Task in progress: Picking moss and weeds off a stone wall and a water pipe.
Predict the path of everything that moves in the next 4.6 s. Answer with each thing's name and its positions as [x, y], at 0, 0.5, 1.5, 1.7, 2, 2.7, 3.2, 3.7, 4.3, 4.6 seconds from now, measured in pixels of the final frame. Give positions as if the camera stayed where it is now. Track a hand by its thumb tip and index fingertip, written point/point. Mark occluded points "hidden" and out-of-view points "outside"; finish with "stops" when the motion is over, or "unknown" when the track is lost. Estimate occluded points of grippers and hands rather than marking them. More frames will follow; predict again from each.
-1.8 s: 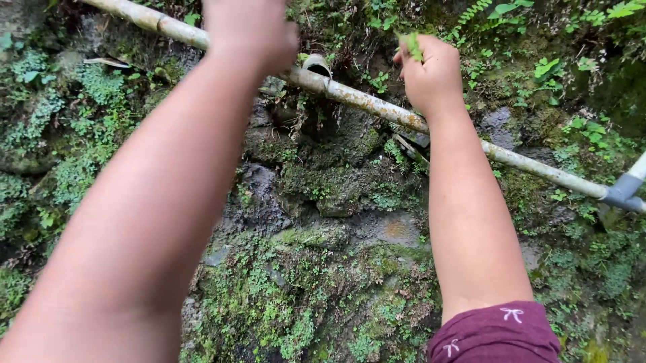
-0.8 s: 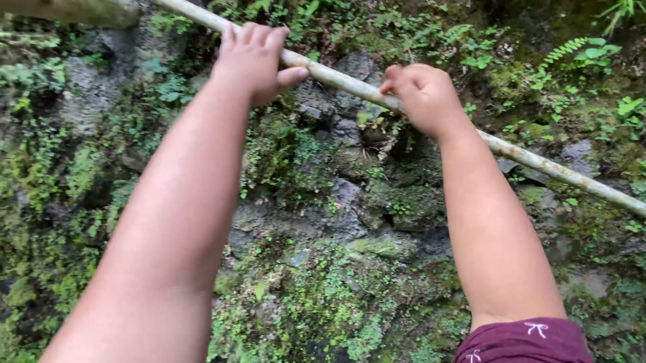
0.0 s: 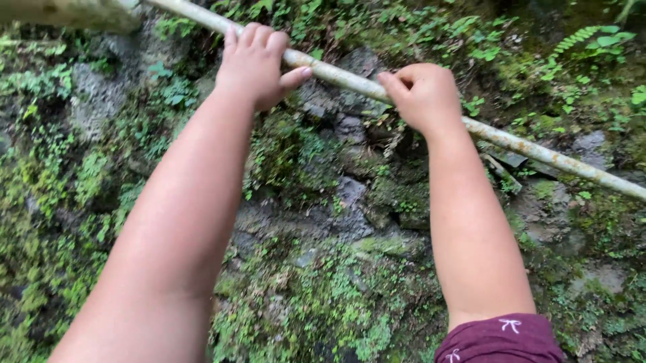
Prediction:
bright green fern plant: hidden hidden [268, 3] [268, 3] [268, 3] [268, 3] [269, 18] outside outside [153, 75]
left hand: [310, 68]/[282, 38] [321, 64]/[288, 35] [288, 15]/[275, 4] outside [242, 8]/outside [233, 17]/outside [231, 19]/outside [230, 20]/outside [221, 54]/[207, 11] [1, 162]/[5, 137]
right hand: [382, 74]/[396, 85] [482, 69]/[485, 48] [422, 38]/[418, 17] [347, 25]/outside [306, 20]/outside outside [280, 20]/[268, 11] outside outside [132, 48]/[132, 47]

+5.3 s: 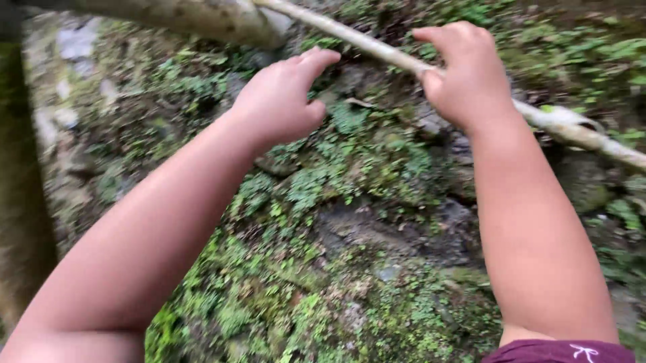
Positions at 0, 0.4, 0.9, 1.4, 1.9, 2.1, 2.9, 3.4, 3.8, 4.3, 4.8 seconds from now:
thin green weed sprig: hidden hidden hidden [469, 15] outside [510, 4] hidden hidden hidden hidden hidden
small tuft of moss: hidden hidden hidden hidden hidden hidden hidden [476, 48] outside hidden hidden
left hand: [312, 101]/[328, 54] [401, 26]/outside [400, 46]/[400, 21] [400, 46]/[403, 26] [399, 46]/[401, 30] [397, 45]/[400, 31] [396, 44]/[398, 33] [396, 43]/[398, 32] [397, 44]/[398, 33] [395, 43]/[398, 34] [398, 41]/[394, 41]
right hand: [423, 79]/[418, 39] [496, 73]/[497, 53] [460, 22]/outside [473, 18]/[466, 15] outside [503, 17]/[519, 5] [499, 8]/[501, 7] [472, 58]/[487, 47] [547, 7]/[556, 3] [538, 46]/[526, 40] outside

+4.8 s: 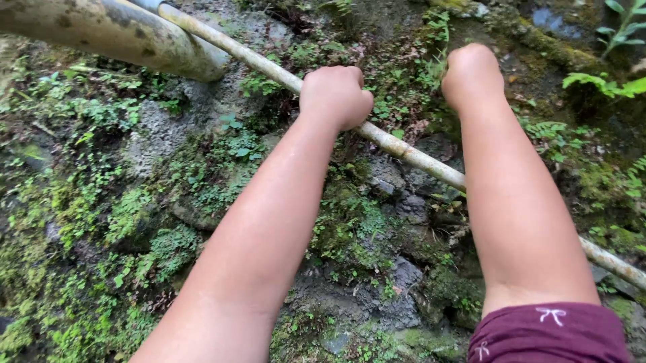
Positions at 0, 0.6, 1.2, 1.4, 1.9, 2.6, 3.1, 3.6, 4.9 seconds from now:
bunch of small leafy weeds: hidden hidden hidden [363, 97] [418, 43] [389, 91] [403, 95] [423, 69] [337, 66]
left hand: [359, 97]/[353, 94] [345, 88]/[347, 85] [320, 73]/[325, 74] [320, 74]/[325, 76] [318, 74]/[324, 79] [317, 73]/[323, 77] [318, 74]/[323, 78] [317, 73]/[323, 80] [317, 77]/outside
right hand: [454, 72]/[452, 65] [440, 87]/[438, 82] [365, 117]/[346, 108] [377, 115]/[360, 107] [419, 53]/[413, 41] [401, 103]/[398, 92] [416, 101]/[409, 84] [430, 89]/[420, 72] [359, 62]/[340, 50]

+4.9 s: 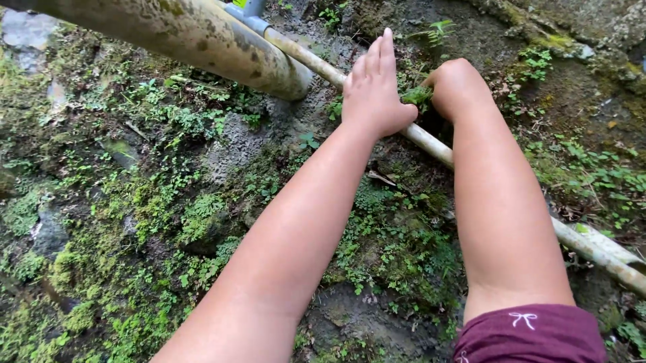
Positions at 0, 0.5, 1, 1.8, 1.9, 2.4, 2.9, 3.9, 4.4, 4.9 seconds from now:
bunch of small leafy weeds: [417, 96] [454, 65] [394, 81] [401, 95] [403, 97] [398, 69] [385, 81] [381, 67] [380, 61] [391, 57]
left hand: [407, 109]/[382, 27] [379, 95]/[381, 24] [385, 94]/[389, 24] [377, 93]/[392, 28] [377, 93]/[392, 29] [383, 88]/[380, 39] [377, 81]/[381, 34] [356, 89]/[363, 80] [352, 87]/[360, 81] [351, 86]/[359, 78]
right hand: [442, 94]/[423, 81] [450, 83]/[440, 71] [398, 103]/[389, 99] [421, 102]/[404, 84] [425, 96]/[405, 91] [413, 80]/[399, 55] [400, 94]/[391, 84] [378, 97]/[372, 88] [404, 73]/[390, 60] [393, 90]/[375, 87]

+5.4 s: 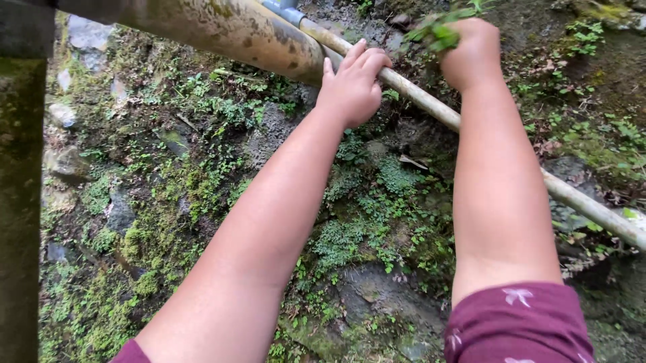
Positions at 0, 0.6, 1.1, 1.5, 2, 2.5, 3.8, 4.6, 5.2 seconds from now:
bunch of small leafy weeds: [436, 34] [316, 232] hidden hidden hidden hidden hidden hidden hidden
left hand: [372, 85]/[389, 66] [252, 161]/[270, 131] [330, 200]/[341, 150] [534, 220]/[557, 178] [595, 175]/[582, 158] [579, 156]/[599, 123] [576, 137]/[581, 123] [569, 134]/[576, 124] [567, 132]/[576, 123]
right hand: [441, 41]/[437, 35] [360, 206]/[321, 153] [431, 186]/[428, 164] outside outside outside outside outside outside

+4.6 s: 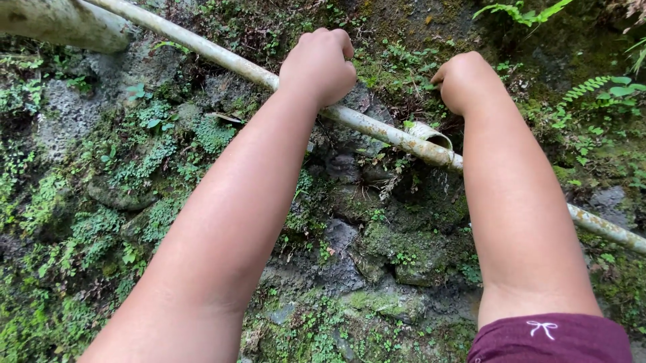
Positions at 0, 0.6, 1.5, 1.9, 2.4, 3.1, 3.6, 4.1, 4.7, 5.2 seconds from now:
right hand: [454, 90]/[431, 81] [454, 69]/[449, 65] [433, 117]/[461, 127] [444, 104]/[450, 103] [450, 94]/[407, 67] [477, 71]/[466, 66] [450, 93]/[445, 75] [465, 72]/[469, 75] [459, 96]/[462, 96] [442, 98]/[433, 89]

